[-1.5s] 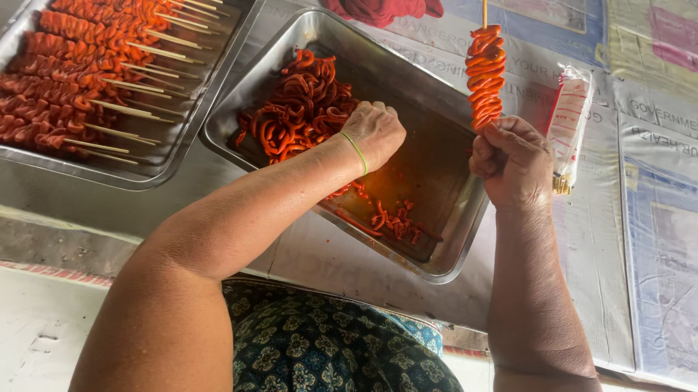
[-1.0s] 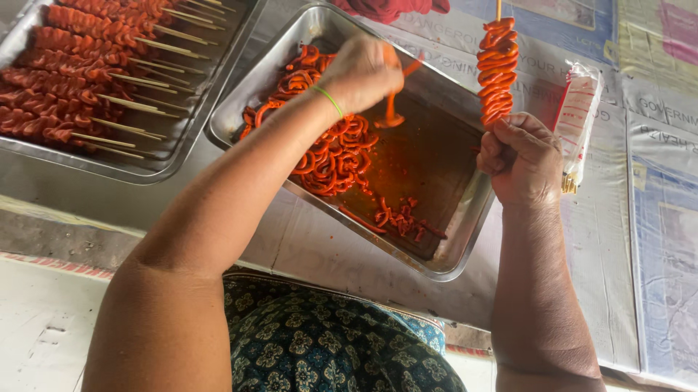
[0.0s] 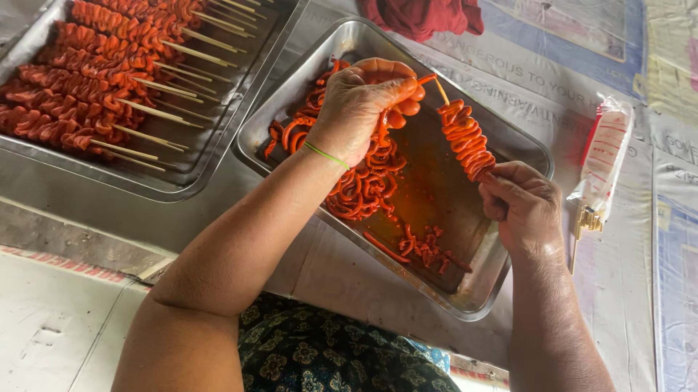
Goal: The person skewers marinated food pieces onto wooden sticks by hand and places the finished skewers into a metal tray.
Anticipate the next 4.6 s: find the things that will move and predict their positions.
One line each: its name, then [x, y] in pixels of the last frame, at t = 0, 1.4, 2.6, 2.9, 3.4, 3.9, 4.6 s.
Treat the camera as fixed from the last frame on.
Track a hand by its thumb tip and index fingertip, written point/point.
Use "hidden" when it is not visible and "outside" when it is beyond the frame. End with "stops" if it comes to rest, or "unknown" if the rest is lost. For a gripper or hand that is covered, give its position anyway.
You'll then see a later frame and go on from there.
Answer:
wooden skewer loaded with folded red intestine: [467, 140] [452, 148] [464, 144] [459, 143] [456, 142] stops
red marinated intestine strand: [393, 107] [409, 121] [392, 118] [397, 119] [423, 123] [424, 117] [427, 118]
left hand: [405, 78]/[409, 75] [423, 102]/[427, 99] [402, 91]/[406, 91] [405, 93]/[409, 93] [429, 115]/[430, 116] [438, 129]/[440, 123] [434, 121]/[437, 122]
right hand: [489, 178]/[487, 172] [478, 182]/[474, 178] [497, 176]/[504, 170] [491, 178]/[496, 171] [483, 176]/[488, 173] [479, 177]/[482, 174] [479, 179]/[477, 179]

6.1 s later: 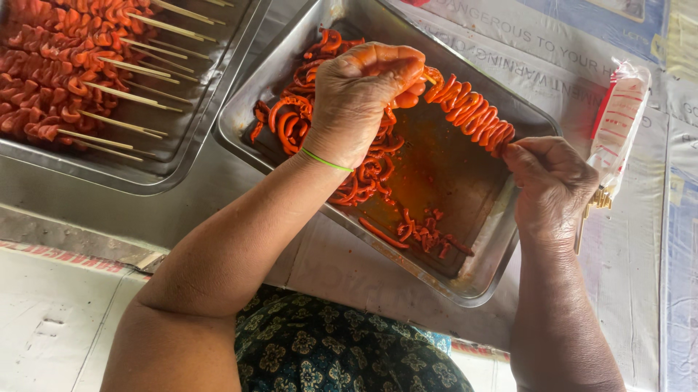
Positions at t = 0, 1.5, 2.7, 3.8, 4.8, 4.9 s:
left hand: [411, 62]/[418, 59] [410, 62]/[413, 62] [433, 90]/[431, 75] [414, 67]/[417, 60] [428, 69]/[429, 71] [430, 70]/[431, 73]
right hand: [512, 151]/[513, 149] [511, 151]/[524, 148] [497, 151]/[497, 149] [520, 151]/[525, 147] [507, 152]/[518, 151] [503, 154]/[514, 151]

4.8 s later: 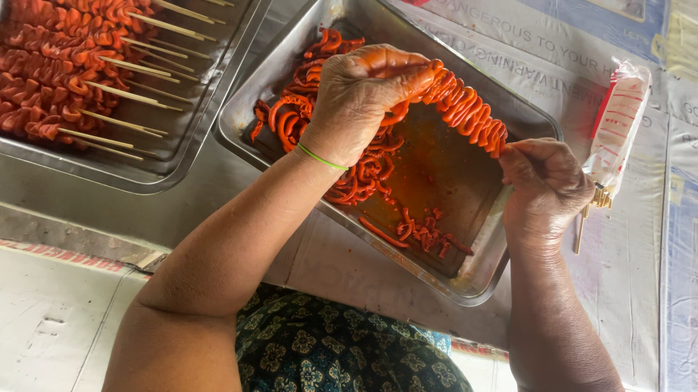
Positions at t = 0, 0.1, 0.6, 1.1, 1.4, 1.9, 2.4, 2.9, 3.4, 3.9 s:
wooden skewer loaded with folded red intestine: [469, 113] [466, 114] [471, 110] [473, 107] [473, 108] [473, 105] [462, 107] [481, 99] [466, 105] [465, 108]
red marinated intestine strand: [425, 85] [426, 86] [434, 84] [429, 81] [429, 83] [437, 76] [429, 74] [447, 63] [426, 79] [424, 85]
left hand: [427, 69]/[427, 70] [429, 70]/[429, 72] [423, 73]/[425, 68] [415, 66]/[421, 59] [421, 72]/[424, 65] [429, 72]/[433, 69] [436, 87]/[438, 78] [413, 63]/[422, 57] [413, 62]/[416, 58] [419, 64]/[418, 63]
right hand: [506, 152]/[517, 150] [502, 153]/[513, 151] [517, 148]/[519, 145] [524, 147]/[530, 143] [522, 149]/[527, 143] [517, 145]/[526, 146] [502, 148]/[500, 149] [521, 142]/[517, 143] [523, 147]/[525, 142] [520, 147]/[525, 144]

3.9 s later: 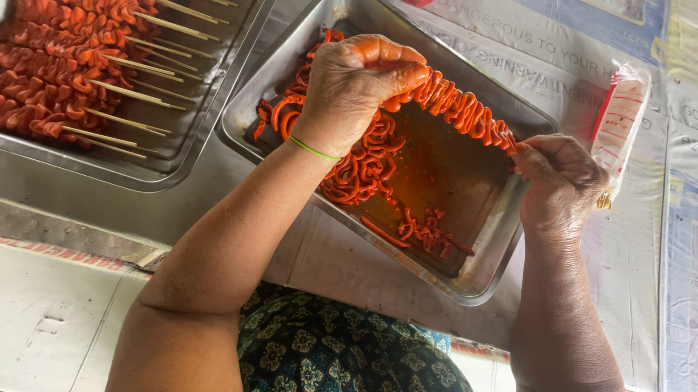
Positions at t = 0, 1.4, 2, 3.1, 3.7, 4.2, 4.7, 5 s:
wooden skewer loaded with folded red intestine: [465, 111] [444, 95] [433, 88] [459, 94] outside outside outside outside
red marinated intestine strand: [425, 88] [419, 49] [409, 45] [437, 55] outside hidden hidden hidden
left hand: [420, 68]/[419, 67] [433, 69]/[444, 54] [442, 81]/[447, 68] [407, 94]/[403, 47] [94, 119]/[55, 90] [38, 154]/[8, 139] [45, 155]/[21, 144] [64, 162]/[38, 147]
right hand: [519, 150]/[524, 147] [480, 160]/[473, 159] [478, 158]/[476, 158] [504, 171]/[503, 162] [419, 31]/[419, 28] outside outside outside

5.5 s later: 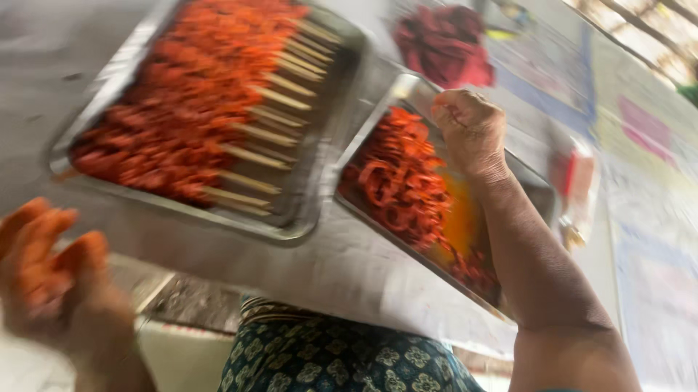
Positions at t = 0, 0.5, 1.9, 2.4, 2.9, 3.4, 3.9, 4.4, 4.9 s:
thin wooden skewer stick: [580, 316] [580, 316] outside [676, 254] [669, 258] [674, 261] [662, 256] [647, 236] [547, 230]
long red marinated intestine strand: hidden hidden hidden hidden hidden [482, 182] [452, 160] [494, 203] [497, 202]
left hand: [95, 231]/[65, 217] [137, 299]/[129, 285] [457, 170]/[458, 169] unknown
right hand: [437, 110]/[437, 101] [547, 175]/[552, 174] [647, 293]/[649, 285] [607, 254]/[608, 253] [601, 259]/[601, 251] [603, 255]/[600, 254] [592, 260]/[594, 254] [579, 255]/[582, 254] [535, 267]/[531, 259]

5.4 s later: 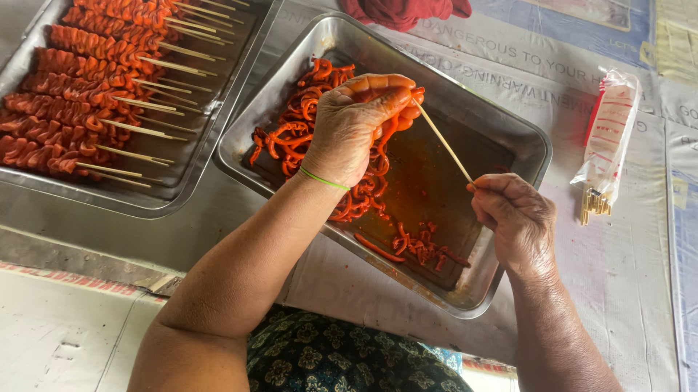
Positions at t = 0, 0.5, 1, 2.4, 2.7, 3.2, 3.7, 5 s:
thin wooden skewer stick: [445, 145] [445, 148] [469, 135] [460, 138] [454, 153] [454, 153] [450, 150] [457, 152]
long red marinated intestine strand: [390, 124] [404, 134] [418, 114] [436, 112] [417, 127] [409, 129] [421, 127] [430, 128]
left hand: [400, 89]/[407, 85] [413, 105]/[423, 104] [407, 108]/[415, 105] [415, 116]/[423, 115] [405, 105]/[407, 106] [401, 103]/[406, 103] [420, 110]/[426, 110] [400, 105]/[406, 104]
right hand: [483, 194]/[477, 186] [477, 194]/[472, 187] [498, 187]/[501, 177] [491, 188]/[495, 179] [488, 190]/[497, 180] [487, 186]/[494, 182] [475, 190]/[484, 183] [486, 187]/[494, 180]

